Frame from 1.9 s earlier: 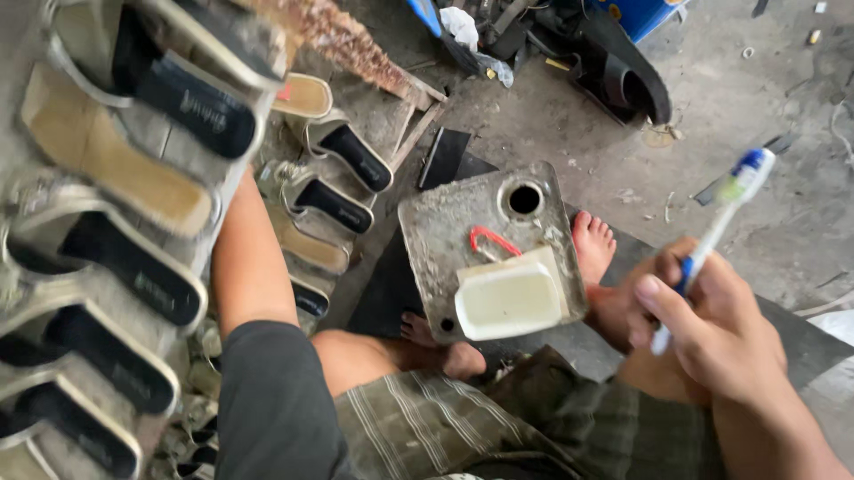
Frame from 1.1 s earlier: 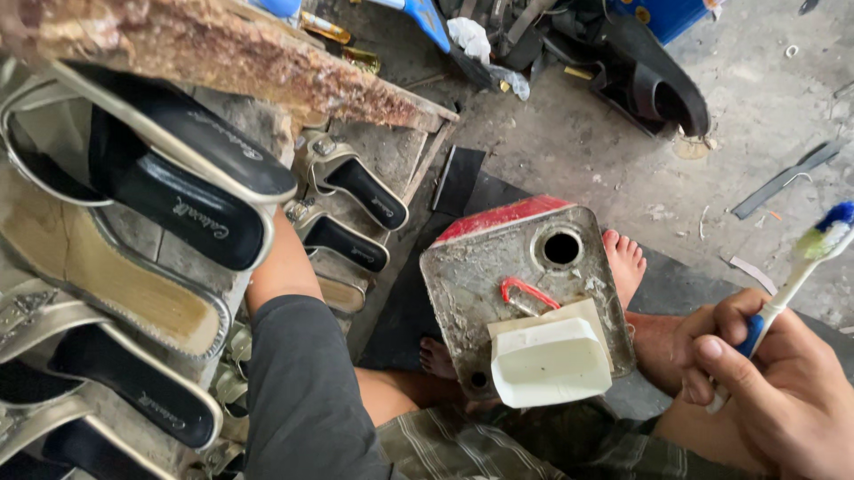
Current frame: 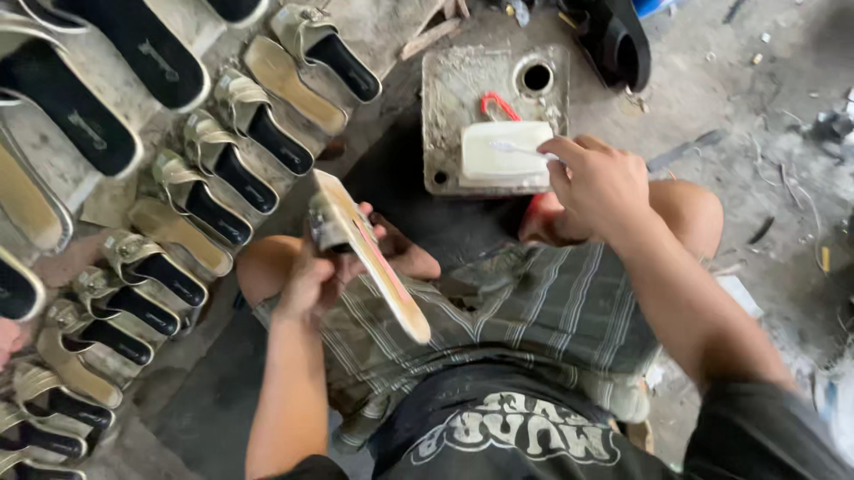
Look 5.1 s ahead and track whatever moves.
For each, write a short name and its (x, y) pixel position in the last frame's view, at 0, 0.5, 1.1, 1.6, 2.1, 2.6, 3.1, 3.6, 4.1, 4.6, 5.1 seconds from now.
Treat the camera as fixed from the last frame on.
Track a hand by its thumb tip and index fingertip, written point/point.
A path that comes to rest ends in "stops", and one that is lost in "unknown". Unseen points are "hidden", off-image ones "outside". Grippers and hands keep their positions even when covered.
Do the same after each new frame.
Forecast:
white and blue toothbrush: (540, 153) (547, 159) (456, 300) (464, 314) (473, 323) (486, 331) (491, 328) (501, 335) (474, 272) (461, 278) (515, 159)
gold-strap sandal with black insole and pink strip underneath: (370, 256) (383, 287) (407, 272) (406, 270) (415, 292) (430, 328) (438, 335) (453, 363) (422, 363) (415, 348) (420, 315)
left hand: (328, 252)/(340, 196) (368, 270)/(352, 250) (436, 318)/(405, 304) (440, 318)/(407, 309) (443, 339)/(400, 311) (450, 379)/(399, 306) (447, 391)/(410, 280) (428, 400)/(416, 275) (377, 344)/(417, 260) (365, 295)/(408, 246) (371, 279)/(422, 260)
right hand: (556, 163)/(549, 152) (558, 176)/(556, 165) (468, 310)/(462, 296) (473, 317)/(467, 308) (477, 326)/(473, 316) (490, 327)/(486, 319) (491, 325)/(488, 317) (506, 332)/(501, 326) (486, 286)/(479, 277) (474, 292)/(464, 280) (516, 167)/(518, 159)

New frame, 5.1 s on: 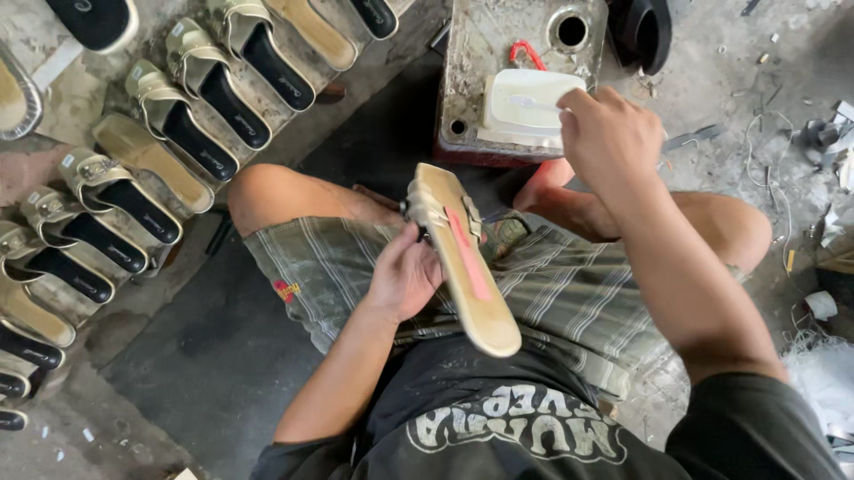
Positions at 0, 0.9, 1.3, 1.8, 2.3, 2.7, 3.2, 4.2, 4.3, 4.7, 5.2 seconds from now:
white and blue toothbrush: (567, 111) (537, 228) (542, 251) (548, 247) (546, 259) (555, 273) (557, 273) (574, 315) (599, 310) (609, 162) (570, 114)
gold-strap sandal with black insole and pink strip underneath: (463, 256) (505, 280) (502, 285) (504, 285) (505, 287) (501, 279) (496, 269) (476, 231) (495, 208) (487, 188) (433, 201)
left hand: (405, 218)/(455, 209) (474, 255)/(464, 188) (471, 267)/(466, 199) (472, 268)/(467, 201) (466, 259)/(460, 197) (466, 253)/(451, 193) (458, 241)/(440, 184) (404, 190)/(414, 166) (436, 208)/(414, 156) (490, 239)/(441, 168) (477, 239)/(410, 173)
right hand: (568, 119)/(569, 112) (542, 236)/(543, 224) (549, 253)/(545, 241) (553, 245)/(556, 233) (549, 258)/(551, 245) (558, 270)/(556, 256) (557, 270)/(558, 258) (540, 310)/(567, 280) (547, 266)/(579, 260) (595, 173)/(602, 157) (574, 118)/(575, 114)

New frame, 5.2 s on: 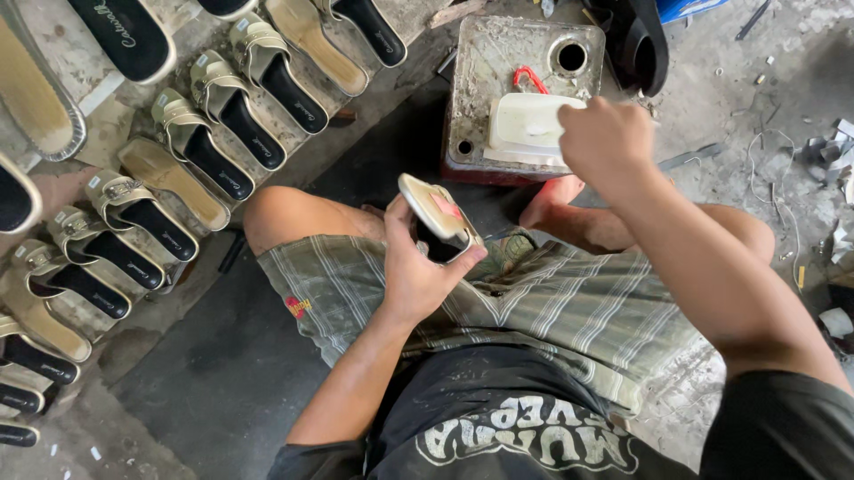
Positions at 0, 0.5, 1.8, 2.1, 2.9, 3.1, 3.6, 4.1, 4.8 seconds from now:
white and blue toothbrush: (567, 131) (534, 271) (543, 259) (539, 255) (548, 255) (547, 263) (553, 283) (548, 217) (567, 128)
gold-strap sandal with black insole and pink strip underneath: (438, 216) (465, 273) (491, 259) (499, 255) (505, 268) (500, 259) (488, 251) (493, 274) (448, 213)
left hand: (481, 252)/(415, 190) (487, 256)/(455, 245) (512, 301)/(494, 233) (521, 318)/(496, 229) (513, 346)/(490, 223) (506, 338)/(479, 217) (496, 330)/(465, 207) (460, 321)/(481, 222) (412, 218)/(440, 194)
right hand: (571, 135)/(572, 130) (545, 271)/(537, 260) (549, 269)/(546, 258) (546, 261)/(543, 249) (553, 258)/(555, 248) (551, 266)/(552, 258) (554, 284)/(555, 274) (554, 219)/(554, 210) (570, 131)/(575, 128)

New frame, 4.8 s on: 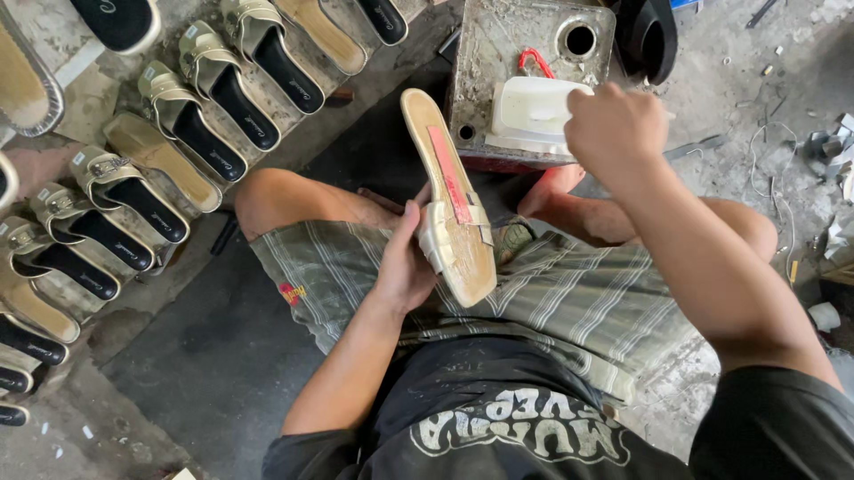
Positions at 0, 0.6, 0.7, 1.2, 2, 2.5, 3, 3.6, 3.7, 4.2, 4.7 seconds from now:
white and blue toothbrush: (574, 117) (526, 239) (529, 235) (527, 270) (532, 272) (529, 280) (554, 222) (575, 120) (576, 113) (751, 83) (786, 78)
gold-strap sandal with black insole and pink strip underneath: (450, 200) (480, 198) (482, 196) (478, 201) (484, 205) (443, 197) (465, 238) (544, 231) (548, 227) outside hidden
left hand: (413, 204)/(442, 180) (460, 222)/(468, 182) (464, 224)/(472, 181) (450, 216)/(468, 181) (455, 220)/(475, 186) (406, 200)/(455, 183) (515, 279)/(462, 187) (488, 241)/(515, 150) (494, 236)/(522, 144) outside outside
right hand: (577, 121)/(581, 117) (537, 246)/(534, 236) (536, 242)/(536, 232) (531, 266)/(531, 258) (541, 268)/(537, 257) (537, 267)/(537, 254) (565, 209)/(537, 195) (592, 141)/(555, 151) (591, 139)/(555, 152) (720, 87)/(705, 92) (735, 94)/(742, 102)

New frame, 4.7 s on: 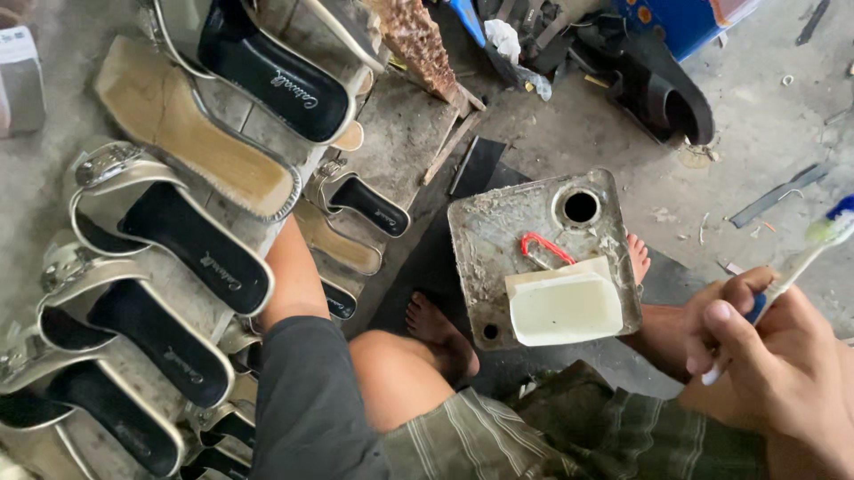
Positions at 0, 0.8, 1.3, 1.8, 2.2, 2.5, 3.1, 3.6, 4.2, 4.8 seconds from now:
white and blue toothbrush: (777, 287) (732, 288) (689, 289) (717, 294) (689, 292) (648, 284) (656, 434) (569, 458) (547, 472) (528, 318)
gold-strap sandal with black insole and pink strip underneath: (360, 200) (360, 200) (360, 200) (360, 200) (360, 200) (360, 200) (347, 219) (496, 367) (460, 411) (428, 456)
left hand: (305, 106)/(288, 84) (289, 157)/(276, 146) (200, 230)/(189, 224) (196, 311)/(186, 309) (217, 316)/(207, 315) (273, 298)/(259, 294) (339, 203)/(301, 182) (444, 441)/(431, 377) (407, 473)/(401, 414) outside
right hand: (719, 308)/(731, 314) (689, 288)/(712, 300) (658, 286)/(678, 291) (697, 258)/(697, 272) (661, 255)/(661, 255) (626, 297)/(622, 285) (639, 455)/(624, 433) (546, 479)/(538, 456) outside (542, 333)/(532, 316)

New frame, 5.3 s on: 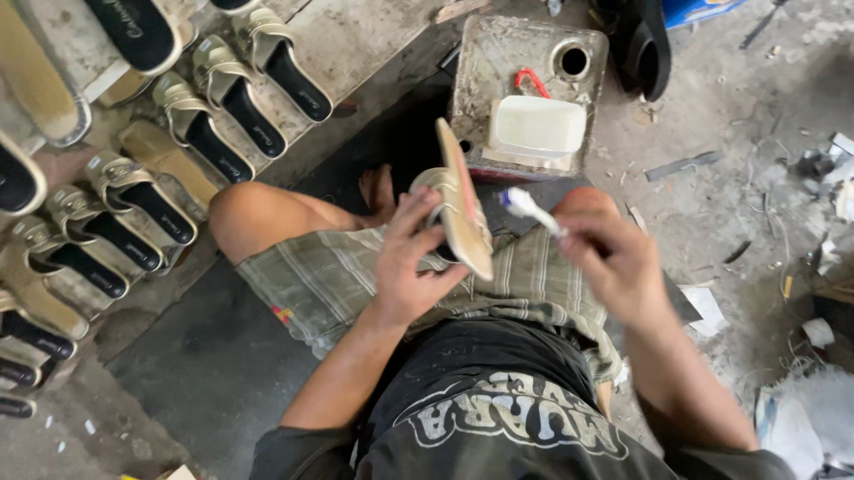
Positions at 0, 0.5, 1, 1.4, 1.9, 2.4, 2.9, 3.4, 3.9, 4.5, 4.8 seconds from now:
white and blue toothbrush: (554, 227) (528, 260) (531, 276) (545, 280) (551, 281) (553, 271) (563, 282) (550, 256) (509, 272) (566, 125) (558, 212)
gold-strap sandal with black insole and pink strip underneath: (460, 203) (473, 207) (481, 224) (497, 250) (507, 261) (512, 278) (512, 296) (519, 305) (451, 273) (463, 269) (473, 270)
left hand: (472, 261)/(444, 222) (490, 273)/(466, 244) (494, 287)/(467, 244) (506, 310)/(478, 238) (511, 324)/(479, 220) (499, 326)/(479, 210) (484, 313)/(479, 205) (479, 309)/(486, 211) (391, 216)/(430, 187) (409, 222)/(455, 213) (426, 240)/(439, 186)
right hand: (566, 237)/(561, 219) (539, 268)/(534, 256) (539, 281)/(537, 269) (552, 281)/(553, 271) (555, 284)/(556, 272) (558, 272)/(561, 262) (567, 280)/(563, 271) (557, 262)/(557, 250) (530, 266)/(522, 251) (575, 128)/(578, 124) (568, 218)/(563, 204)

